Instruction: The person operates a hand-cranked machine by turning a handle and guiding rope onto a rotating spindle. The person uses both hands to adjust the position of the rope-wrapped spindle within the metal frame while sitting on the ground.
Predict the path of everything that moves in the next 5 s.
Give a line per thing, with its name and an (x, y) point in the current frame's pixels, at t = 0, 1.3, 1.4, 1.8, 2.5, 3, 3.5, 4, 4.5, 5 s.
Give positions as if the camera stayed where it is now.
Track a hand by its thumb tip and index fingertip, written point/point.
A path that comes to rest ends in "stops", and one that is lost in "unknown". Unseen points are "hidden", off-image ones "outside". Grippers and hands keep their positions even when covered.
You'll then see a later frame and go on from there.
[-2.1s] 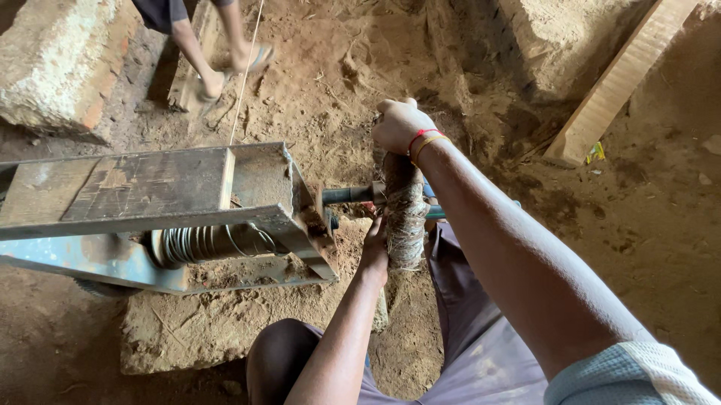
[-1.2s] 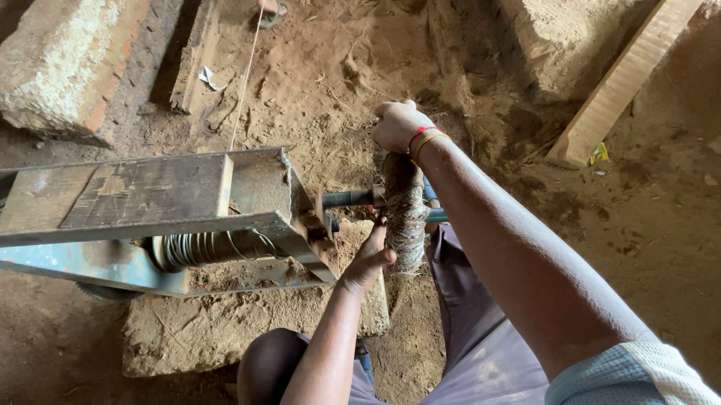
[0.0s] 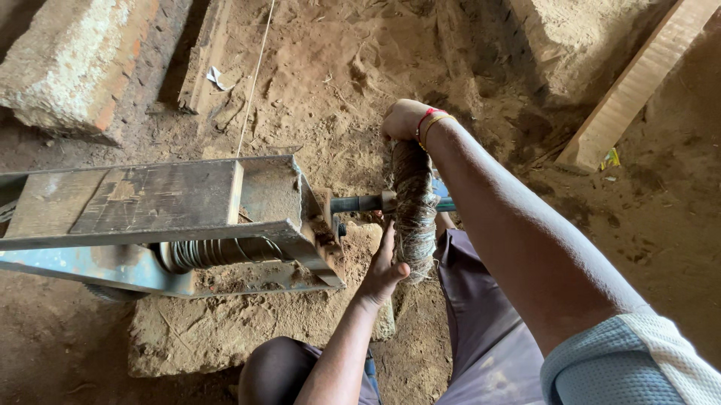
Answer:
left hand: (400, 269)/(392, 214) (404, 255)/(404, 217) (405, 257)/(408, 217) (402, 243)/(405, 219) (410, 265)/(391, 227) (408, 259)/(409, 233) (419, 285)/(419, 262) (419, 272)/(421, 260) (430, 297)/(428, 260) (439, 283)/(425, 256)
right hand: (388, 136)/(385, 132) (417, 163)/(433, 141) (431, 174)/(445, 168) (429, 151)/(445, 155) (422, 140)/(441, 147) (423, 126)/(440, 136) (422, 124)/(437, 130) (422, 112)/(435, 118) (420, 107)/(437, 115) (420, 103)/(435, 113)

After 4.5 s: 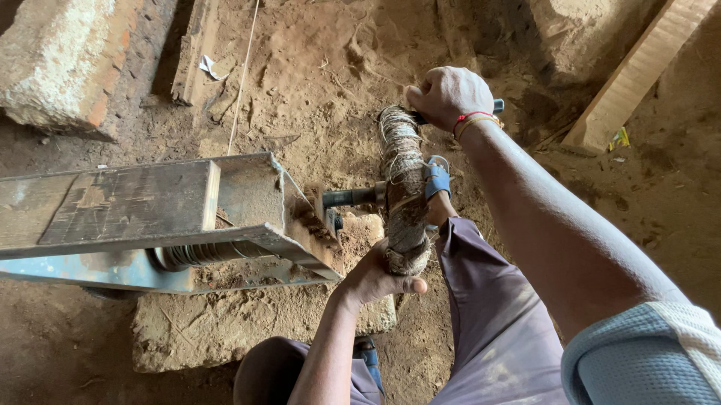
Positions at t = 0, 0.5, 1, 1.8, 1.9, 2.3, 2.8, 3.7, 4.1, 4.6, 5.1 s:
left hand: (421, 289)/(422, 251) (430, 275)/(418, 247) (431, 272)/(424, 233) (430, 266)/(417, 249) (429, 263)/(415, 248) (431, 253)/(418, 231) (424, 301)/(417, 257) (429, 261)/(394, 217) (439, 236)/(371, 180) (418, 177)/(402, 117) (416, 158)/(395, 103)
right hand: (410, 92)/(429, 100) (410, 88)/(427, 98) (412, 86)/(428, 96) (412, 117)/(424, 114) (412, 116)/(424, 115) (413, 117)/(422, 119) (416, 124)/(419, 122) (423, 137)/(422, 136) (417, 135)/(423, 138) (412, 143)/(415, 137) (415, 164)/(412, 149)

